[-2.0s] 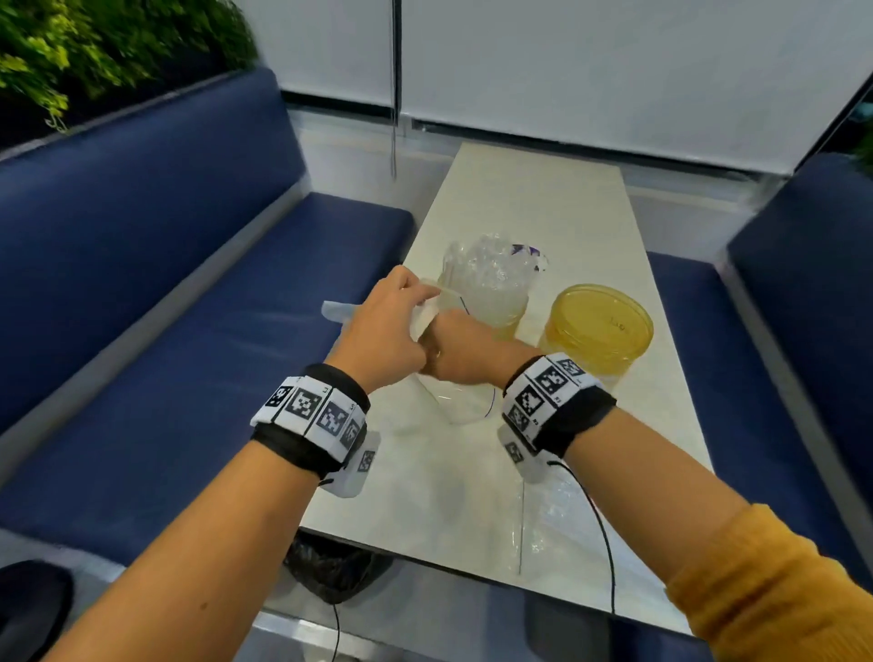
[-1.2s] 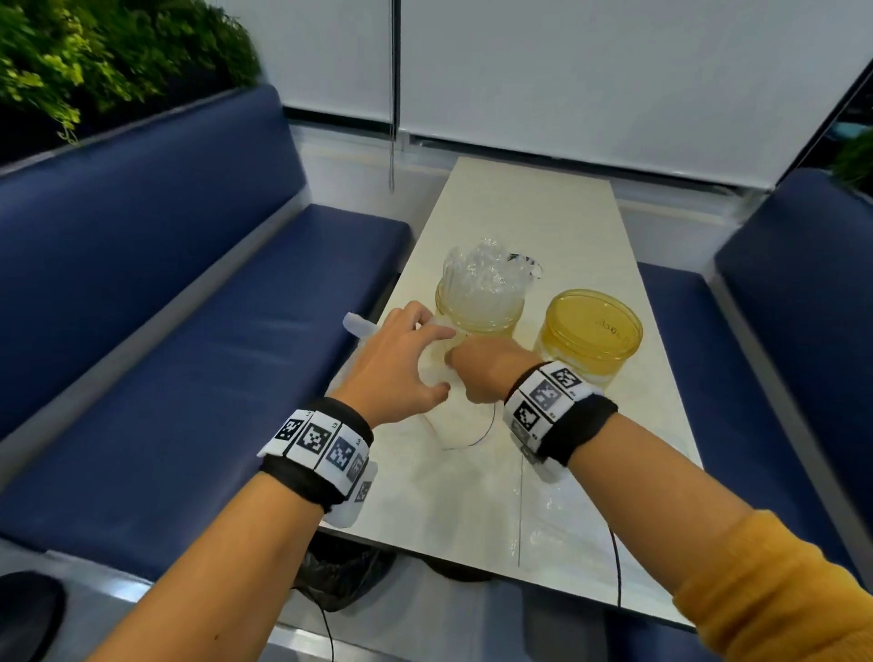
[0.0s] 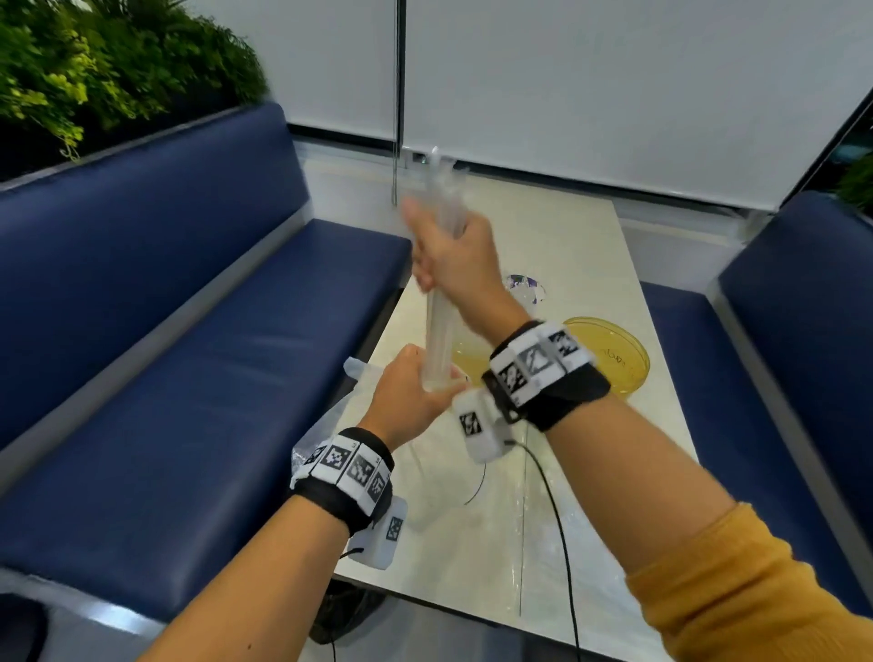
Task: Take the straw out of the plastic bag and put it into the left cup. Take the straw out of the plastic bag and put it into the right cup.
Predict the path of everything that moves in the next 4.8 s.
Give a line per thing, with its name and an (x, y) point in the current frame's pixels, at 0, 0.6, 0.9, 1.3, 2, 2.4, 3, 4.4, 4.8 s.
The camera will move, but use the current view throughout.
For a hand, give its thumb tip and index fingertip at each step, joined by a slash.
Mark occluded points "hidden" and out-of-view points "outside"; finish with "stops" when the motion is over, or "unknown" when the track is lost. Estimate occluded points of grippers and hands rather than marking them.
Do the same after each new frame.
clear zip bag: (416, 450) (419, 449) (432, 445) (429, 445) (450, 447) (469, 474) (482, 488) (570, 580) (570, 580)
clear zip bag of white straws: (587, 553) (587, 553) (587, 553) (587, 553) (587, 553) (614, 542) (680, 540) (609, 527) (621, 544)
bunch of clear wrapped straws: (441, 273) (494, 242) (480, 280) (474, 311) hidden hidden hidden hidden hidden
left hand: (474, 383)/(456, 377) (469, 407)/(469, 390) (473, 401)/(472, 385) (472, 394)/(471, 378) (461, 391)/(475, 373) (479, 415)/(496, 400) (465, 442)/(462, 422) (539, 393)/(528, 401) (535, 393)/(529, 402)
right hand: (406, 208)/(414, 255) (478, 180)/(480, 210) (453, 257)/(462, 262) (459, 244)/(461, 252) (507, 244)/(500, 246) (549, 413)/(559, 425) (636, 426)/(630, 434) (561, 368)/(573, 356) (532, 374)/(534, 409)

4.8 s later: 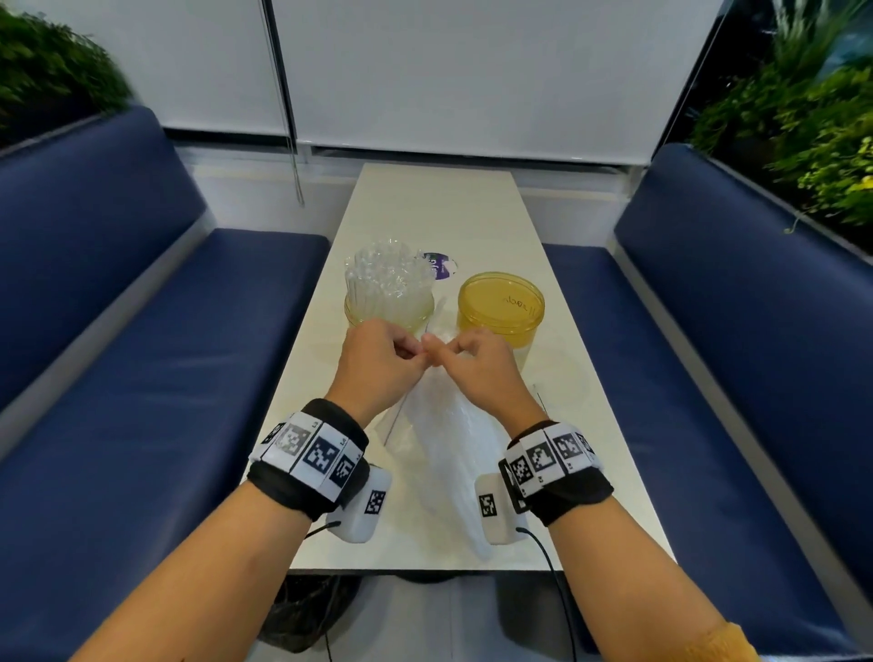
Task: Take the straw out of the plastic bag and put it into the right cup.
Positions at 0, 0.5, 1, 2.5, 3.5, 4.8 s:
clear zip bag of white straws: (450, 437) (444, 416) (446, 415) (458, 427) (449, 437) (451, 384)
bunch of white wrapped straws: hidden hidden hidden hidden (423, 324) (548, 139)
left hand: (433, 351)/(429, 360) (455, 328)/(440, 334) (453, 316)/(439, 348) (409, 366)/(422, 309) (486, 347)/(438, 334) (443, 348)/(424, 330)
right hand: (428, 334)/(436, 367) (445, 326)/(451, 342) (440, 320)/(447, 339) (433, 316)/(446, 320) (361, 255)/(394, 271) (534, 76)/(532, 102)

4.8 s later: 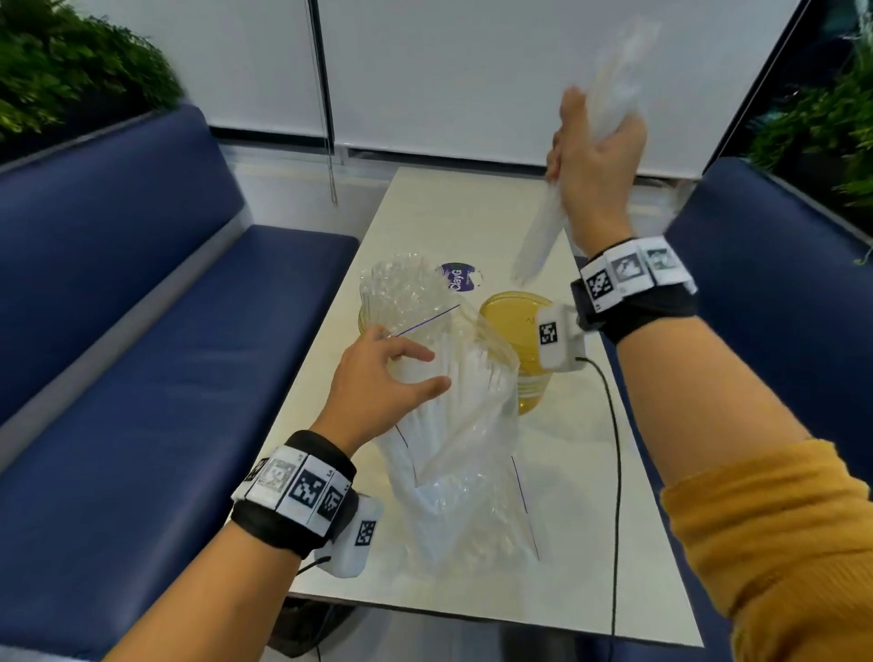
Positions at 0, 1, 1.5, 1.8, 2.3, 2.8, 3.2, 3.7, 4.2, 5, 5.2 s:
clear zip bag of white straws: (450, 430) (447, 434) (435, 447) (433, 459) (432, 457) (429, 461) (431, 463) (441, 428) (451, 425) (445, 439) (438, 450)
bunch of white wrapped straws: (584, 157) (521, 271) (500, 311) (500, 311) (500, 311) (500, 311) (500, 311) (500, 311) (500, 311) hidden hidden
bunch of white wrapped straws: hidden hidden hidden (409, 373) (397, 343) (408, 325) (446, 253) (599, 142) (526, 295) hidden hidden
left hand: (452, 377)/(434, 355) (387, 355)/(414, 329) (386, 357)/(403, 324) (463, 415)/(424, 351) (437, 360)/(427, 320) (443, 385)/(422, 342) (468, 398)/(417, 377) (451, 391)/(429, 362) (432, 376)/(430, 359) (408, 362)/(424, 330) (406, 370)/(433, 336)
right hand: (570, 89)/(567, 118) (427, 279)/(443, 313) (404, 371)/(418, 368) (394, 320)/(402, 317) (353, 334)/(433, 248) (371, 290)/(382, 299) (415, 188)/(424, 216) (578, 75)/(584, 98) (494, 269)/(515, 288) (420, 351)/(454, 357) (410, 397)/(460, 350)

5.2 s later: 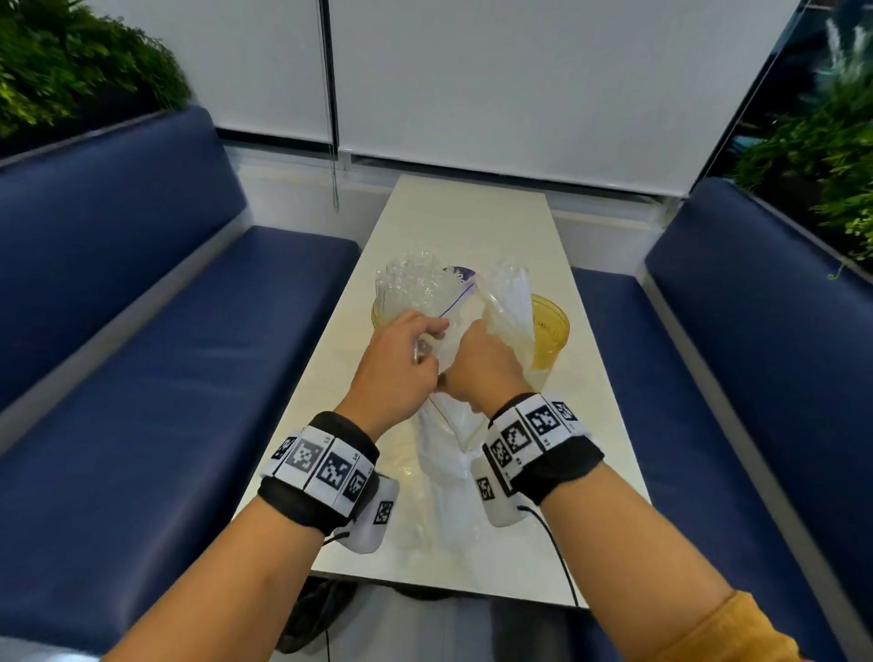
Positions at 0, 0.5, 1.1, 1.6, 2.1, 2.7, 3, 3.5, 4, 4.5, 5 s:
clear zip bag of white straws: (453, 430) (453, 428) (457, 435) (456, 417) (450, 421) (457, 408) (462, 409) (458, 410) (460, 424) (440, 426) (458, 437)
bunch of white wrapped straws: hidden (458, 361) (453, 321) (440, 328) (432, 317) (605, 157) (546, 283) hidden hidden hidden hidden
left hand: (424, 355)/(450, 325) (427, 358)/(452, 327) (494, 379)/(454, 339) (477, 330)/(456, 322) (453, 343)/(448, 320) (456, 353)/(444, 343) (434, 345)/(445, 335) (429, 341)/(443, 328) (422, 357)/(456, 328) (403, 355)/(435, 331) (462, 394)/(442, 329)
right hand: (425, 383)/(471, 341) (441, 378)/(466, 378) (438, 306)/(454, 299) (395, 241)/(414, 283) (400, 288)/(404, 308) (607, 79)/(602, 103) (528, 240)/(530, 252) (525, 275)/(579, 238) (447, 389)/(441, 371) (435, 398)/(452, 379) (458, 365)/(468, 366)

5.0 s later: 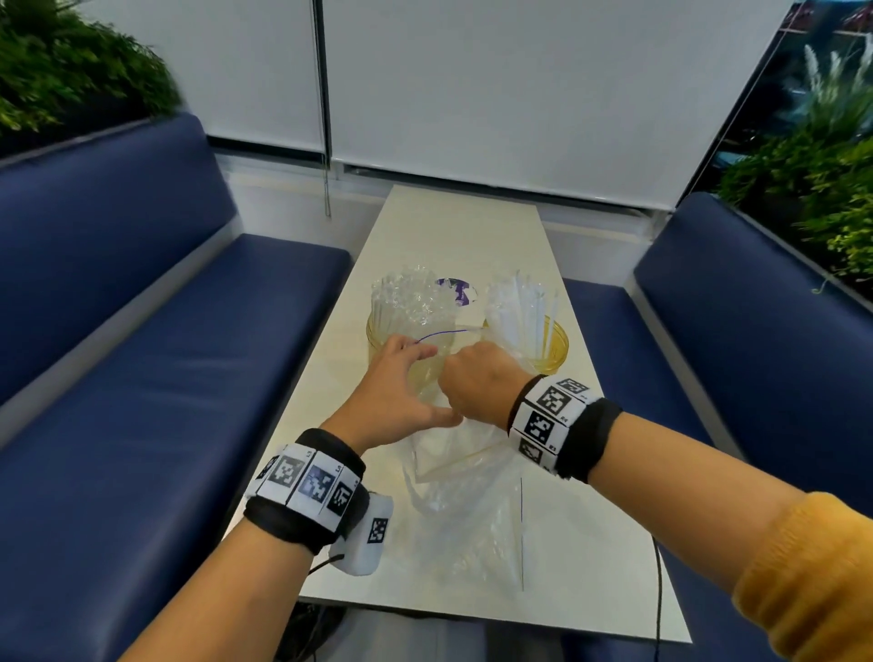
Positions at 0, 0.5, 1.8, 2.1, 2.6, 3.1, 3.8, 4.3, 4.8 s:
clear zip bag of white straws: (457, 457) (461, 458) (445, 448) (435, 449) (458, 442) (448, 438) (455, 434) (452, 434) (460, 430)
bunch of white wrapped straws: hidden (440, 417) (423, 337) (424, 322) (618, 136) (539, 300) hidden hidden hidden
left hand: (461, 413)/(440, 346) (447, 377)/(470, 342) (446, 350)/(448, 347) (448, 363)/(440, 355) (440, 373)/(433, 368) (425, 360)/(422, 362) (431, 355)/(426, 357) (427, 356)/(424, 359) (419, 379)/(446, 348)
right hand: (456, 382)/(466, 383) (450, 372)/(462, 378) (378, 306)/(412, 272) (401, 286)/(389, 336) (622, 42)/(606, 104) (531, 262)/(516, 294) (527, 286)/(524, 297) (490, 289)/(490, 278) (497, 272)/(511, 301)

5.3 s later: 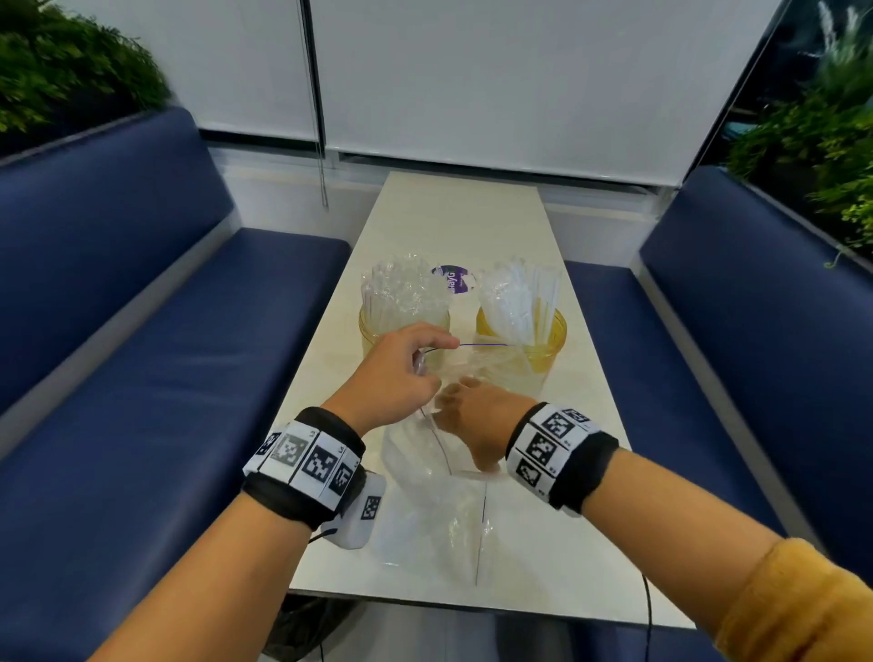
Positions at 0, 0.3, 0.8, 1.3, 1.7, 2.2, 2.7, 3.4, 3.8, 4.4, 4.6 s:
clear zip bag of white straws: (443, 440) (442, 443) (458, 449) (458, 474) (455, 471) (454, 478) (440, 487) (442, 444) (442, 439) (449, 429) (464, 430)
bunch of white wrapped straws: hidden hidden hidden (465, 420) (461, 400) (445, 389) (447, 385) (590, 210) (541, 302) hidden hidden
left hand: (436, 375)/(460, 342) (427, 380)/(453, 344) (458, 409)/(482, 351) (477, 441)/(465, 397) (461, 428)/(453, 409) (466, 415)/(453, 408) (458, 436)/(448, 420) (450, 438)/(435, 406) (454, 444)/(425, 397) (459, 440)/(428, 376) (452, 429)/(433, 377)
right hand: (481, 450)/(434, 418) (478, 436)/(458, 423) (486, 463)/(471, 420) (482, 435)/(463, 407) (482, 410)/(471, 381) (415, 368)/(446, 378) (440, 298)/(440, 327) (601, 92)/(607, 131) (537, 255)/(536, 280) (520, 278)/(518, 274) (476, 281)/(501, 310)

